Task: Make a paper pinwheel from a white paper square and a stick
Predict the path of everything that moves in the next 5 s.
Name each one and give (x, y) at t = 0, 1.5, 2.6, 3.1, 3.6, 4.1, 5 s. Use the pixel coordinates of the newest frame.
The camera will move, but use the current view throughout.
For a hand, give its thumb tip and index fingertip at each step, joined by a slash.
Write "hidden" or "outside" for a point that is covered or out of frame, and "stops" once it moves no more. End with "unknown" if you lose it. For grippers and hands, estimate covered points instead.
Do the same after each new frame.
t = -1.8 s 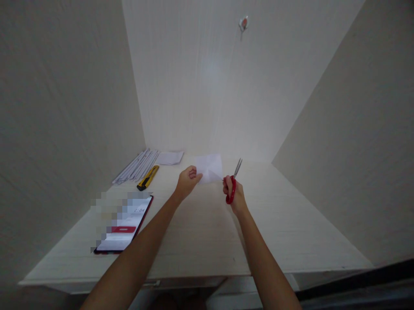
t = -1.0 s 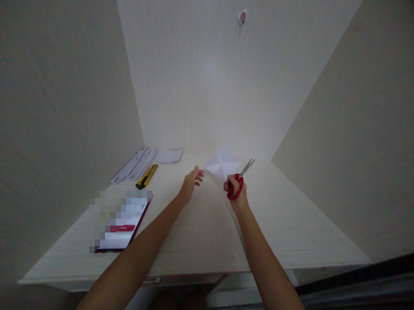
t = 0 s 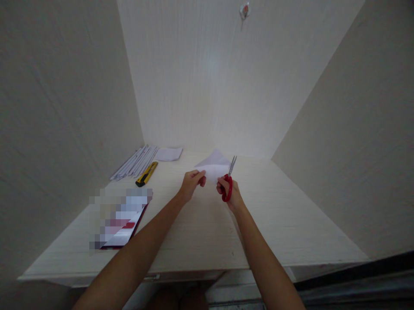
white paper square: (214, 165) (217, 169) (222, 173) (220, 170) (207, 158) (197, 152) (205, 158)
red-handled scissors: (229, 179) (215, 195) (217, 189) (213, 189) (216, 183) (209, 192) (209, 190)
left hand: (206, 172)/(204, 181) (210, 177)/(213, 180) (215, 181)/(218, 183) (211, 177)/(213, 184) (202, 168)/(200, 175) (193, 162)/(189, 169) (199, 165)/(195, 172)
right hand: (220, 178)/(222, 183) (210, 186)/(208, 188) (217, 179)/(212, 183) (213, 187)/(205, 188) (221, 182)/(208, 183) (216, 188)/(199, 200) (216, 187)/(198, 195)

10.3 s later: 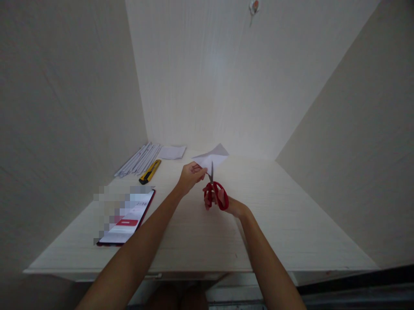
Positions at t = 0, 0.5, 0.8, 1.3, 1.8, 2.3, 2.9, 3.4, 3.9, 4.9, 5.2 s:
right hand: (219, 188)/(203, 192) (218, 189)/(204, 192) (218, 189)/(204, 192) (218, 189)/(205, 192) (219, 188)/(205, 192) (219, 188)/(205, 193) (219, 187)/(207, 194) (216, 185)/(208, 195) (214, 184)/(208, 195) stops

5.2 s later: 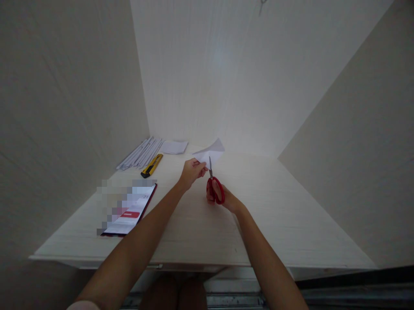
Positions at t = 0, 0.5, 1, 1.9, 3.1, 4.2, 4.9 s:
right hand: (214, 180)/(210, 191) (214, 180)/(210, 192) (213, 180)/(210, 192) (213, 179)/(211, 194) (212, 180)/(212, 193) (212, 180)/(211, 193) (209, 186)/(211, 191)

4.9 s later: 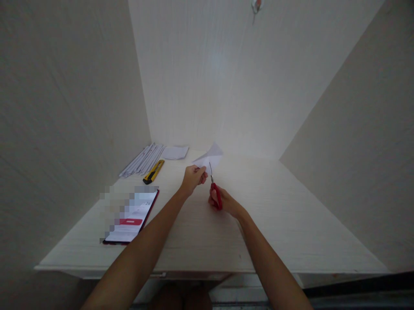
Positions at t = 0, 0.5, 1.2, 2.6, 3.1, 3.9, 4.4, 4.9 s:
white paper square: (210, 158) (205, 155) (203, 161) (215, 185) (213, 192) (212, 196) stops
red-handled scissors: (214, 188) (216, 192) (235, 183) (245, 189) stops
left hand: (207, 167)/(205, 175) (201, 163)/(198, 169) (197, 164)/(195, 164) (210, 180)/(209, 170) (207, 184)/(211, 181) (209, 194)/(212, 192) stops
right hand: (210, 191)/(213, 195) (214, 198)/(212, 200) (235, 187)/(239, 187) (222, 183)/(219, 184) (219, 185)/(217, 182) (220, 188)/(211, 185) (220, 190)/(211, 187) (221, 191)/(211, 189)

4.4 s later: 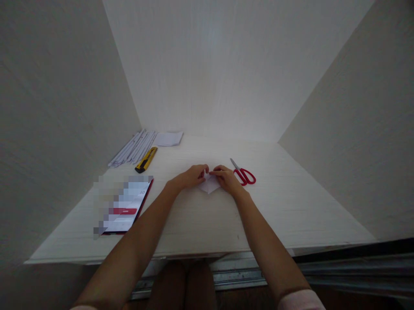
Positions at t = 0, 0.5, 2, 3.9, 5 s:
right hand: (218, 176)/(208, 173) (218, 176)/(208, 174) (226, 174)/(220, 167) (220, 175)/(220, 180) (220, 173)/(220, 172)

